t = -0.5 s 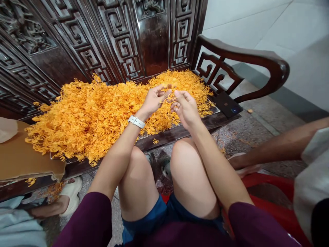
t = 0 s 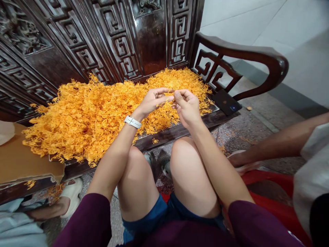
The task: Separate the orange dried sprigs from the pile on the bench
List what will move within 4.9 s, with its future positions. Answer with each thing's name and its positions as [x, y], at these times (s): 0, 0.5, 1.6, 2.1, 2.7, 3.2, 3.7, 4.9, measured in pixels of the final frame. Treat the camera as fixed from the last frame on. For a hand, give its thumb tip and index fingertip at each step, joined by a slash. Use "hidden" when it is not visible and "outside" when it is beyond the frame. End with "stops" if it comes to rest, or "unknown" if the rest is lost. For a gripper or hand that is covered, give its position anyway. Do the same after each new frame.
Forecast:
small orange dried sprig: [170, 93] [167, 98] [167, 95] [168, 97] [145, 93] [143, 95] [164, 103] [152, 105]
left hand: [176, 96]/[173, 95] [164, 88]/[161, 90] [172, 96]/[166, 98] [173, 87]/[164, 98] [146, 74]/[144, 87] [148, 82]/[143, 92] [168, 108]/[163, 110] [158, 102]/[151, 106]
right hand: [175, 90]/[174, 94] [175, 91]/[175, 100] [168, 93]/[173, 95] [170, 93]/[171, 99] [174, 100]/[173, 100] [186, 88]/[175, 96] [161, 100]/[167, 101] unknown

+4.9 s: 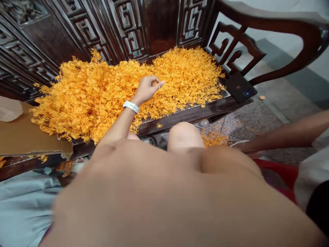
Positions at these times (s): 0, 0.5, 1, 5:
small orange dried sprig: [158, 86] [104, 72] [77, 72] hidden
left hand: [165, 83]/[157, 88] [86, 69]/[104, 68] [69, 72]/[73, 70] unknown

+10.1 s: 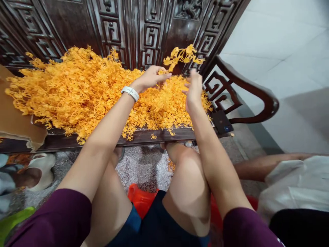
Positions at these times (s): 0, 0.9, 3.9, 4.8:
long branched orange dried sprig: [180, 56] [178, 71] [181, 70] [196, 69]
left hand: [173, 75]/[169, 79] [167, 69]/[164, 75] [172, 80]/[181, 64] [189, 78]/[189, 82]
right hand: [195, 69]/[182, 70] [168, 91]/[171, 96] unknown

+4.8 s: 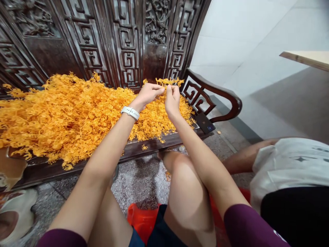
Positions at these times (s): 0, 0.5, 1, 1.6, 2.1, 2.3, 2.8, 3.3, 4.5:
long branched orange dried sprig: [168, 82] [167, 87] [164, 77] [166, 80] [162, 81] [164, 81] [149, 51] [128, 65] [139, 70]
left hand: [164, 90]/[165, 93] [164, 92]/[163, 93] [164, 87]/[162, 88] [163, 86]/[162, 89] [161, 93]/[159, 93] [161, 90]/[159, 91] [147, 68]/[147, 54] [131, 58]/[131, 59] [145, 78]/[141, 74]

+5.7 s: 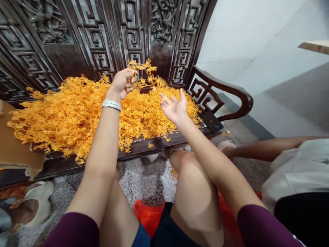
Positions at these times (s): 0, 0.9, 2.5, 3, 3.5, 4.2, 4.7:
long branched orange dried sprig: [141, 69] [159, 81] [180, 76] [177, 80] [178, 79] [173, 85] [148, 69]
right hand: [175, 86]/[164, 92] [162, 85]/[163, 89] [191, 70]/[180, 82] [183, 66]/[176, 83] unknown

